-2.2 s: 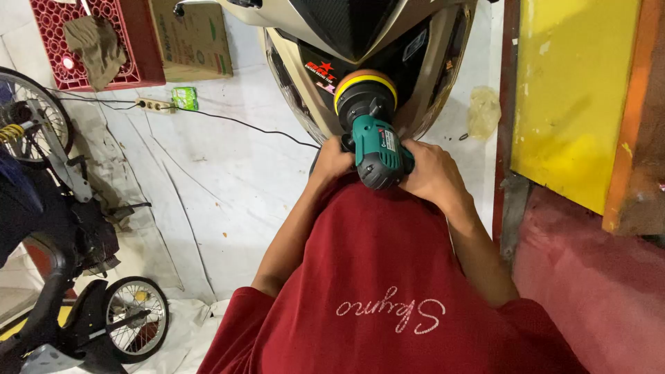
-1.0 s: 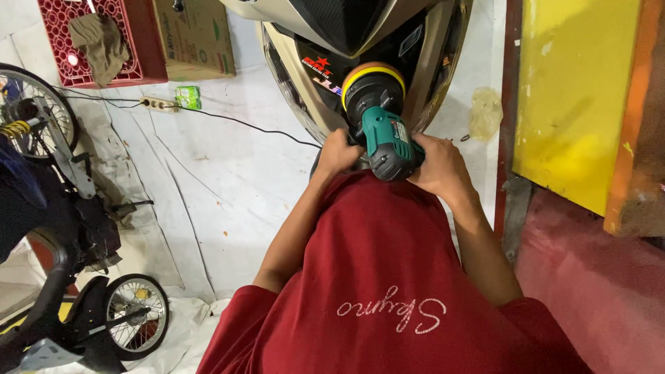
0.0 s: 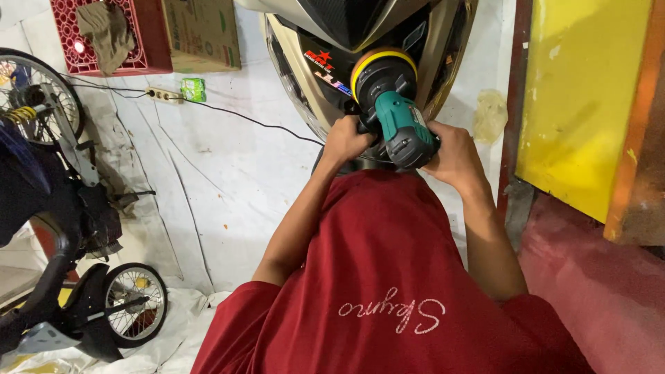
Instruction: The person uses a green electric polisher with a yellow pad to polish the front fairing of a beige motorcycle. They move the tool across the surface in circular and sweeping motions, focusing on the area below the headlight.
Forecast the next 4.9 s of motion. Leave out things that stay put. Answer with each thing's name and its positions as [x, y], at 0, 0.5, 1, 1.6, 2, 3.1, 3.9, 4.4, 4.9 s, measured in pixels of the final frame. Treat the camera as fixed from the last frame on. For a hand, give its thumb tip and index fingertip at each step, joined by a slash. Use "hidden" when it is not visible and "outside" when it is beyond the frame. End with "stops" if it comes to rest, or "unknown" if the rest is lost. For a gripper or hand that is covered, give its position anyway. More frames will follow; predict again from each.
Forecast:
green electric polisher with yellow pad: [394, 109] [393, 104] [395, 100] [396, 99] [398, 97] [405, 91] [399, 104] stops
left hand: [372, 135]/[364, 128] [373, 131]/[365, 123] [372, 127]/[364, 124] [373, 126]/[367, 119] [374, 123]/[368, 119] [377, 119]/[374, 111] [373, 128]/[369, 122] stops
right hand: [414, 157]/[424, 141] [417, 151]/[427, 134] [420, 145]/[428, 132] [420, 148]/[428, 131] [423, 146]/[429, 130] [425, 140]/[431, 122] [419, 151]/[429, 136] stops

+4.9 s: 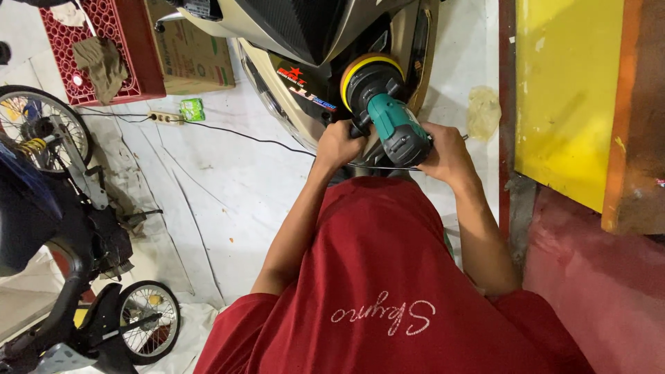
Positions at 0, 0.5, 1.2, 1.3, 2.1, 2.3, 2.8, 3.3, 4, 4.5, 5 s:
green electric polisher with yellow pad: [384, 110] [383, 111] [381, 115] [381, 116] [379, 119] [378, 120] [377, 122] [375, 123] [373, 126] [372, 127] [369, 131]
left hand: [363, 134]/[357, 132] [362, 137]/[357, 133] [367, 135]/[356, 136] [365, 136]/[355, 136] [365, 138]/[356, 139] [365, 138]/[356, 139] [360, 144]/[354, 136] [361, 143]/[352, 141] [362, 144]/[354, 142] [358, 149]/[354, 143] [358, 153]/[352, 148]
right hand: [409, 157]/[417, 139] [409, 157]/[414, 138] [405, 161]/[410, 142] [404, 161]/[410, 144] [400, 162]/[408, 145] [399, 162]/[405, 142] [400, 164]/[406, 145] [397, 167]/[403, 145] [393, 168]/[404, 148] [391, 171]/[401, 150] [389, 170]/[396, 150]

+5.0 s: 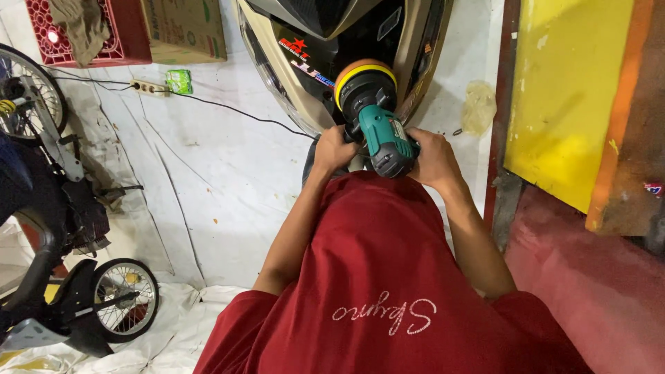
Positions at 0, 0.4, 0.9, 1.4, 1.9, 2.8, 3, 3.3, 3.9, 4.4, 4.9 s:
green electric polisher with yellow pad: [374, 119] [372, 122] [371, 125] [369, 126] [371, 127] [371, 128] [371, 129] [371, 130] [372, 130] stops
left hand: [360, 141]/[354, 136] [358, 145]/[353, 140] [356, 147]/[352, 141] [356, 148]/[352, 141] [359, 149]/[354, 143] [358, 149]/[352, 144] [358, 149]/[352, 143] [360, 150]/[352, 148] stops

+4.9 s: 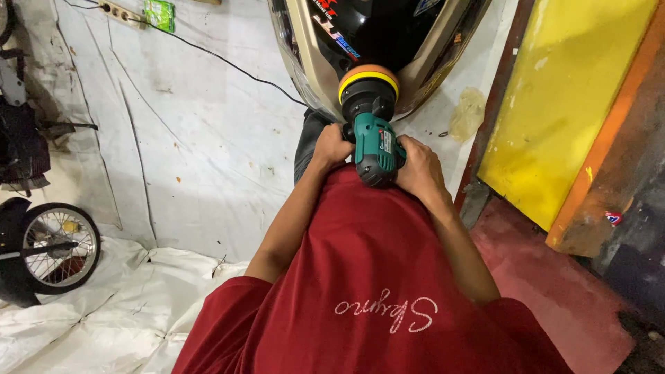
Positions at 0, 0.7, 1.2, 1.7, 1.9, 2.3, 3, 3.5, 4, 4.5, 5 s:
green electric polisher with yellow pad: [371, 126] [368, 129] [369, 129] [368, 128] [373, 126] [397, 124] [419, 120] [429, 119] [432, 115] stops
left hand: [355, 142]/[345, 138] [357, 142]/[348, 119] [356, 142]/[351, 124] [358, 143]/[352, 130] [360, 143]/[355, 137] [375, 140]/[371, 132] [385, 139]/[386, 132] [395, 140]/[394, 135] [397, 138]/[397, 132] [396, 137]/[398, 129] [396, 134]/[397, 125]
right hand: [390, 164]/[396, 145] [390, 166]/[395, 146] [391, 166]/[396, 146] [390, 166]/[395, 144] [389, 164]/[397, 147] [395, 166]/[408, 149] [407, 168]/[424, 138] [421, 170]/[436, 144] [425, 170]/[436, 147] [424, 169]/[440, 149] [422, 166]/[435, 145]

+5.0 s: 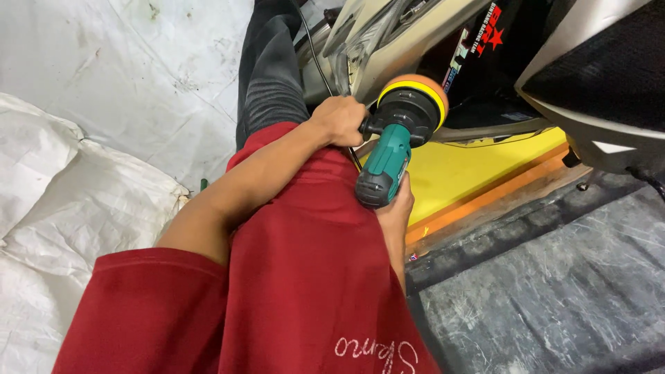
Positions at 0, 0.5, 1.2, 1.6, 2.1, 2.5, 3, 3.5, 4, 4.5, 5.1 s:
green electric polisher with yellow pad: [398, 137] [399, 136] [400, 132] [400, 131] [400, 129] [399, 129] [398, 128] [397, 127] [395, 125] stops
left hand: [355, 136]/[356, 127] [354, 135]/[358, 126] [356, 130]/[361, 120] [355, 129]/[357, 118] [354, 128]/[355, 116] [352, 128]/[356, 117] [352, 127]/[357, 114] [354, 128]/[357, 115] [350, 129]/[354, 116] stops
right hand: [374, 181]/[390, 167] [374, 179]/[390, 166] [376, 172]/[398, 154] [376, 172]/[393, 157] [375, 175]/[394, 156] [373, 175]/[389, 158] [373, 174]/[388, 159] [371, 176]/[390, 160] [374, 177]/[391, 163] [374, 177]/[395, 163] [375, 177]/[396, 165]

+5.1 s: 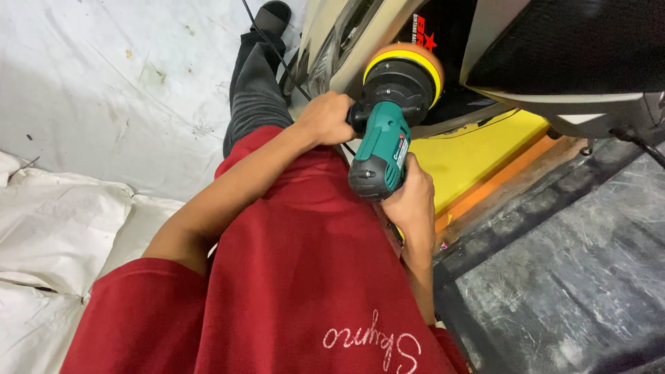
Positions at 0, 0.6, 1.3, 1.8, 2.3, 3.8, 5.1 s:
green electric polisher with yellow pad: [389, 117] [389, 120] [389, 123] [390, 134] [387, 141] [372, 159] [401, 119]
left hand: [350, 129]/[348, 118] [353, 135]/[348, 121] [346, 134]/[347, 119] [347, 130]/[347, 117] [346, 129]/[338, 111] [372, 136]/[388, 126] [439, 49]/[409, 57]
right hand: [375, 176]/[396, 162] [372, 180]/[393, 165] [373, 178]/[390, 161] [367, 182]/[390, 166] [358, 177]/[375, 163] [318, 175]/[320, 157] [333, 135]/[331, 120]

